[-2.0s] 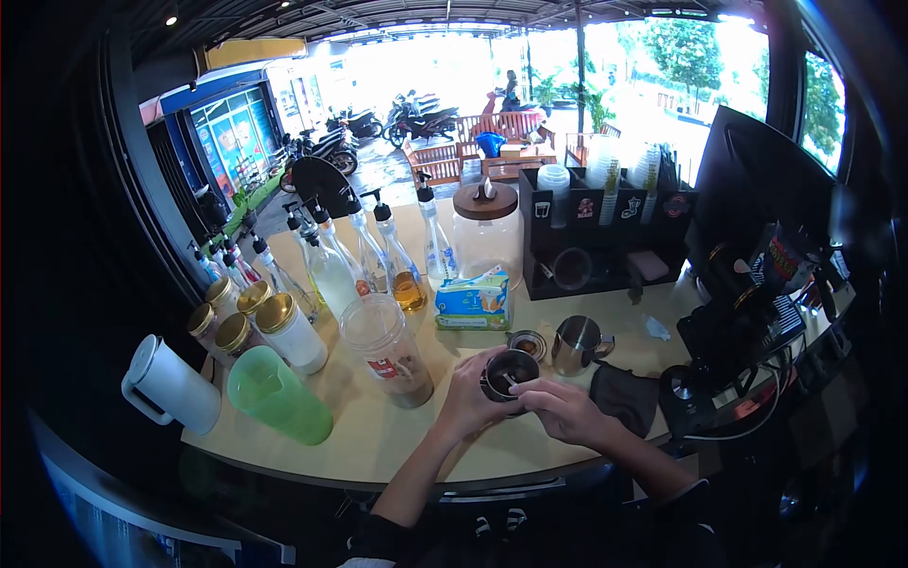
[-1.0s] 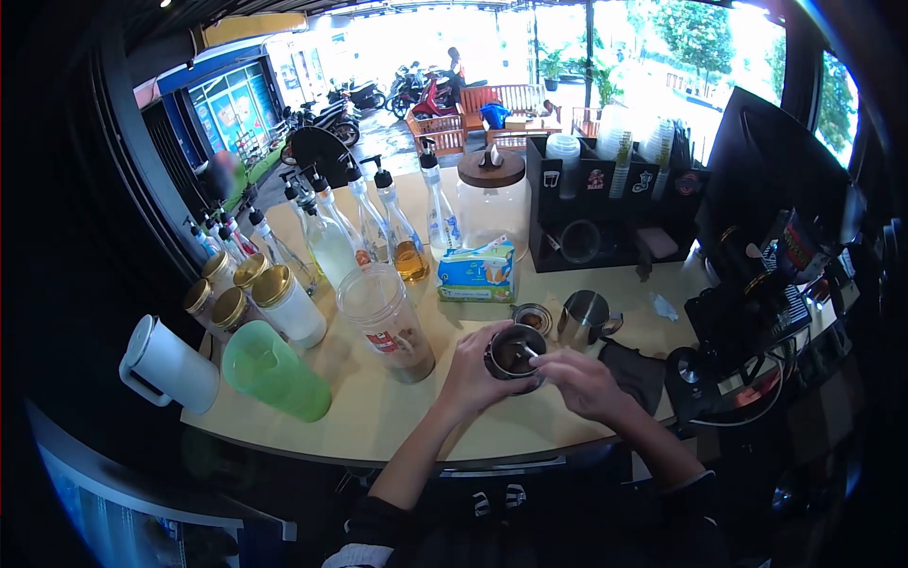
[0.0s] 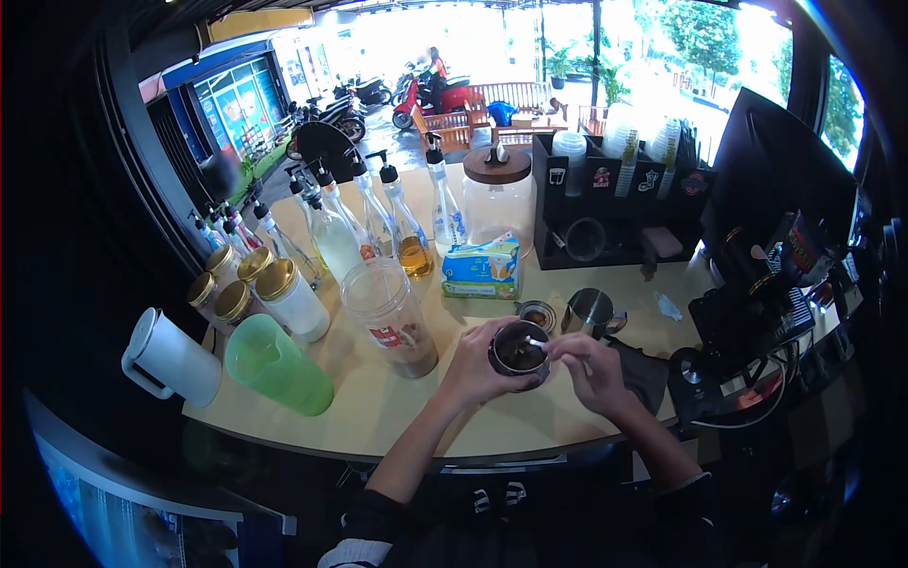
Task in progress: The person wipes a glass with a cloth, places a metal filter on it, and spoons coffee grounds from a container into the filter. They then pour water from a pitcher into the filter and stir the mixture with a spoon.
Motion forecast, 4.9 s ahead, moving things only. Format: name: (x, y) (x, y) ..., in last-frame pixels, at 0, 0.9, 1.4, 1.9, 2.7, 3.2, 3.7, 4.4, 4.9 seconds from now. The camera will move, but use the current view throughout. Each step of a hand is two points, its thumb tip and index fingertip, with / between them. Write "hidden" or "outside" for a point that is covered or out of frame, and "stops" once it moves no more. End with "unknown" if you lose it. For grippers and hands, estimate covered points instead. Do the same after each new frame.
metal spoon: (539, 344) (554, 348) (550, 340) (552, 323) (538, 319) (540, 316) (544, 315) (530, 326) (603, 272)
left hand: (533, 375)/(516, 315) (513, 371)/(522, 309) (511, 365)/(517, 298) (507, 370)/(528, 310) (512, 376)/(529, 316) (512, 370)/(523, 305) (516, 372)/(524, 307) (512, 371)/(519, 308) (521, 359)/(506, 299)
right hand: (557, 356)/(554, 351) (574, 339)/(561, 339) (573, 328)/(560, 328) (570, 294)/(560, 302) (539, 300)/(538, 308) (545, 288)/(540, 297) (547, 292)/(542, 302) (529, 315)/(525, 322) (659, 246)/(640, 246)

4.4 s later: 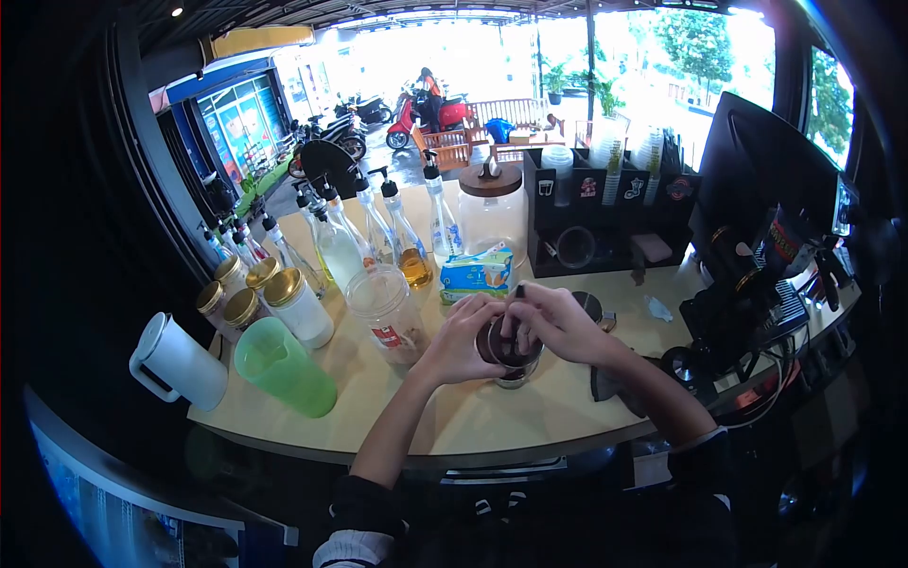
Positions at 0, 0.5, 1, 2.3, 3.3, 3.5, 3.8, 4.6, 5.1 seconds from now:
metal spoon: (516, 319) (582, 268) (569, 318) (556, 361) stops
small steel pitcher: (587, 311) (587, 311) (587, 311) (580, 322) (550, 298) (547, 299) (543, 298) (527, 298) (524, 308)
left hand: (504, 366)/(509, 307) (512, 355)/(498, 301) (512, 350)/(486, 305) stops
right hand: (515, 309)/(513, 317) (634, 242)/(616, 244) (588, 307)/(572, 310) (601, 311)/(600, 320) (557, 277)/(577, 273) (553, 278)/(571, 274) (548, 278)/(562, 272) (529, 281)/(543, 273) (526, 290)/(540, 282)

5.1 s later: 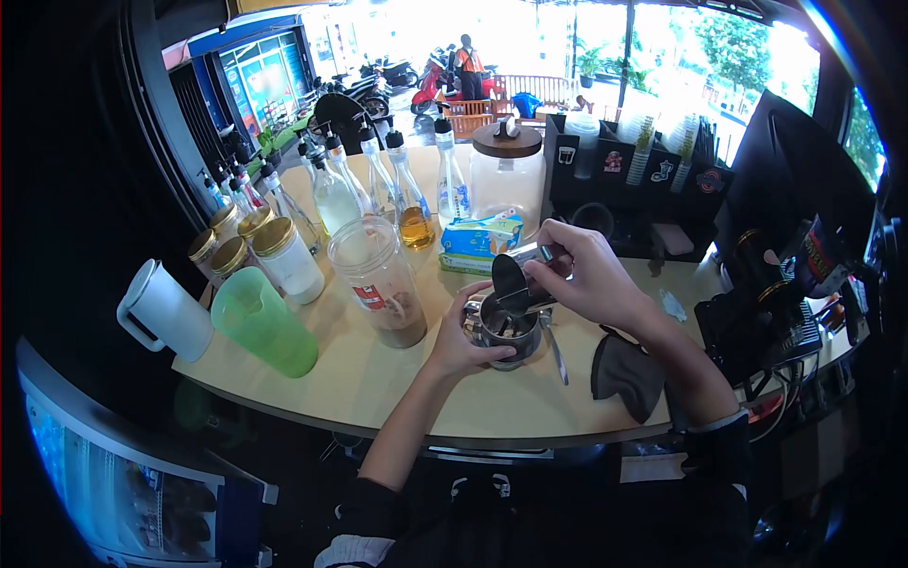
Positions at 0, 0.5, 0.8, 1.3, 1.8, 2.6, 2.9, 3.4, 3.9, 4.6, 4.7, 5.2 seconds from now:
metal coffee filter: (508, 324) (507, 320) (507, 320) (514, 322) (511, 313) (497, 300) (501, 313) (503, 323) stops
small steel pitcher: (525, 280) (546, 288) (544, 281) (553, 274) (566, 280) (597, 303) (592, 301) (589, 304) (590, 312) stops
clear plastic coffee container with red label: (377, 284) (377, 284) (377, 284) (377, 284) (377, 284) (377, 284) (377, 284) (377, 284) (377, 284) (405, 303) (408, 303) (415, 305)
left hand: (514, 349)/(491, 278) (512, 349)/(494, 286) (510, 347)/(493, 285) (507, 352)/(497, 288) (508, 341)/(495, 282) (506, 327)/(477, 275) (507, 341)/(484, 289) (507, 351)/(488, 292) (409, 334)/(374, 287) (411, 360)/(398, 294) stops
right hand: (531, 261)/(548, 253) (557, 275)/(574, 263) (556, 265)/(578, 260) (566, 263)/(582, 249) (585, 261)/(605, 261) (623, 278)/(629, 287) (621, 283)/(624, 292) (621, 291)/(620, 298) (563, 248)/(568, 225) (392, 282)/(394, 278) (410, 291)/(406, 281) (416, 315)/(416, 312)

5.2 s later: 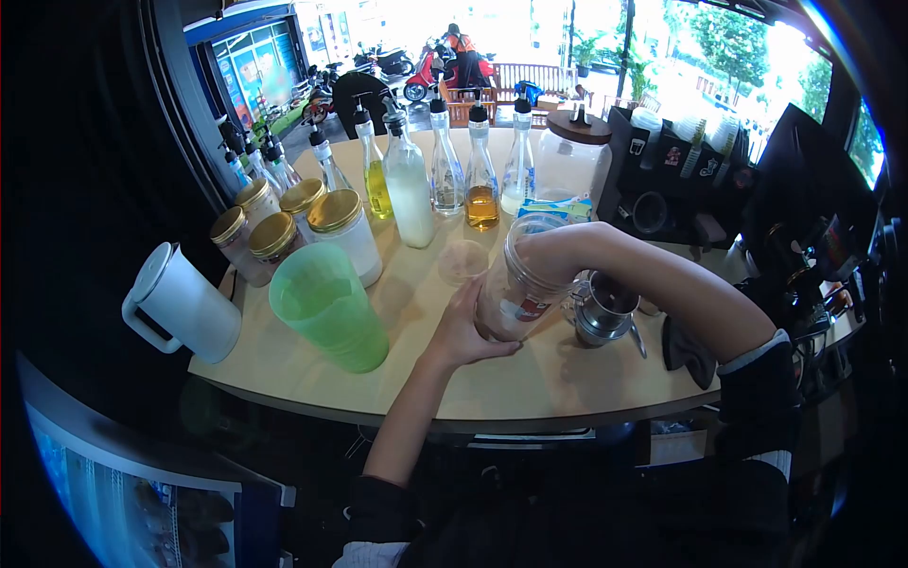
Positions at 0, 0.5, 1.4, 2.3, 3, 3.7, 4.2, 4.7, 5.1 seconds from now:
clear plastic coffee container with red label: (524, 284) (524, 283) (521, 282) (497, 278) (483, 270) (484, 270) (487, 271) (489, 269) (479, 272)
white plastic spoon: (508, 312) (509, 307) (511, 298) (592, 232) (642, 273) (653, 272) (645, 291) (610, 214) (489, 235)
left hand: (518, 343)/(496, 268) (517, 344)/(497, 267) (516, 341)/(497, 272) (518, 340)/(500, 276) (512, 332)/(492, 276) (516, 330)/(494, 273) (516, 331)/(493, 273) (515, 329)/(486, 269) (501, 326)/(475, 271)
right hand: (532, 294)/(526, 291) (531, 292)/(535, 282) (546, 269)/(540, 270) (627, 226)/(615, 221) (665, 286)/(661, 276) (676, 292)/(673, 277) (671, 314)/(668, 297) (652, 244)/(642, 221) (517, 217)/(509, 214)

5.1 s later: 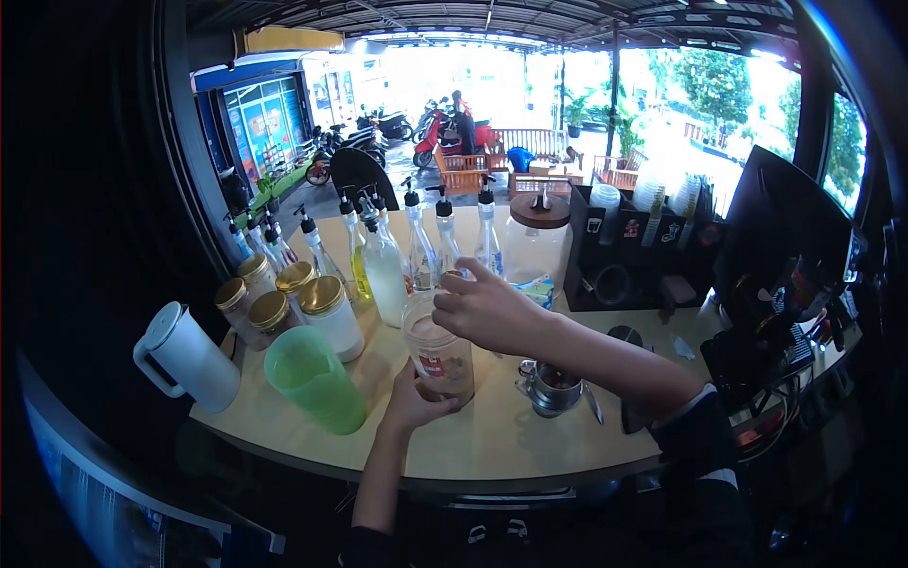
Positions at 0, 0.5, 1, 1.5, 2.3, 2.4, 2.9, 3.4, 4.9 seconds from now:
small steel pitcher: (624, 338) (624, 338) (624, 338) (617, 354) (628, 334) (625, 331) (604, 330) (600, 333) (587, 337)
left hand: (458, 400)/(437, 352) (439, 385)/(391, 342) (548, 370)/(530, 324) (558, 397)/(550, 342) (555, 404)/(548, 352) stops
right hand: (455, 314)/(449, 312) (548, 321)/(540, 304) (621, 351)/(624, 333) (645, 347)/(642, 342) (655, 312)/(655, 322) (652, 308)/(654, 316) (617, 305)/(634, 306) (607, 311)/(625, 308) (594, 320)/(604, 309)

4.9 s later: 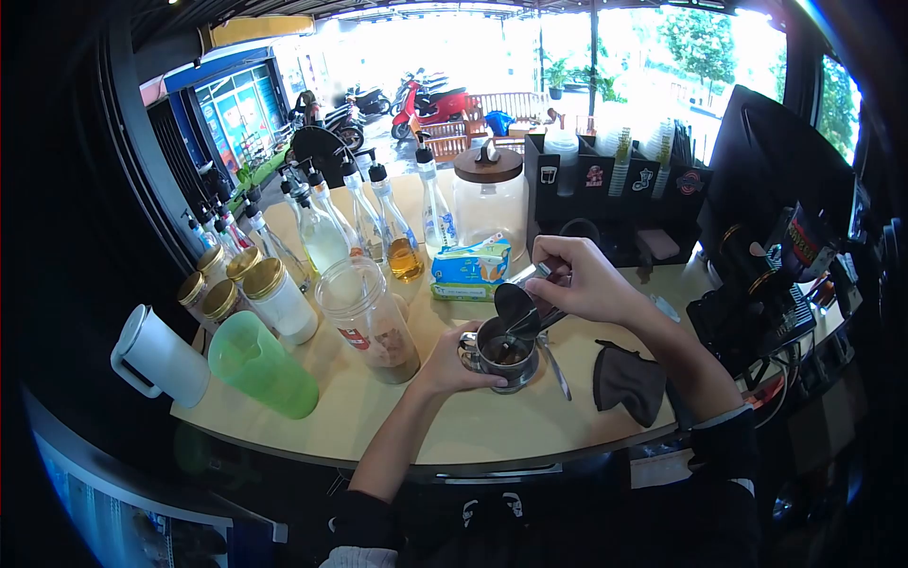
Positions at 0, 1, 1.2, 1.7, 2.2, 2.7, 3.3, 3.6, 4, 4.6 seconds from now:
metal spoon: (556, 366) (556, 366) (556, 366) (556, 366) (556, 366) (556, 366) (556, 366) (555, 362) (564, 331) (529, 331)
small steel pitcher: (528, 302) (530, 303) (531, 303) (534, 300) (527, 295) (573, 293) (579, 298) stops
right hand: (533, 282)/(547, 268) (533, 285)/(554, 270) (536, 282)/(553, 270) (537, 281)/(556, 267) (530, 272)/(552, 263) (592, 258)/(600, 266) (601, 301)/(603, 292) (567, 374)/(553, 367) (573, 340)/(569, 338) (534, 333)/(534, 325)

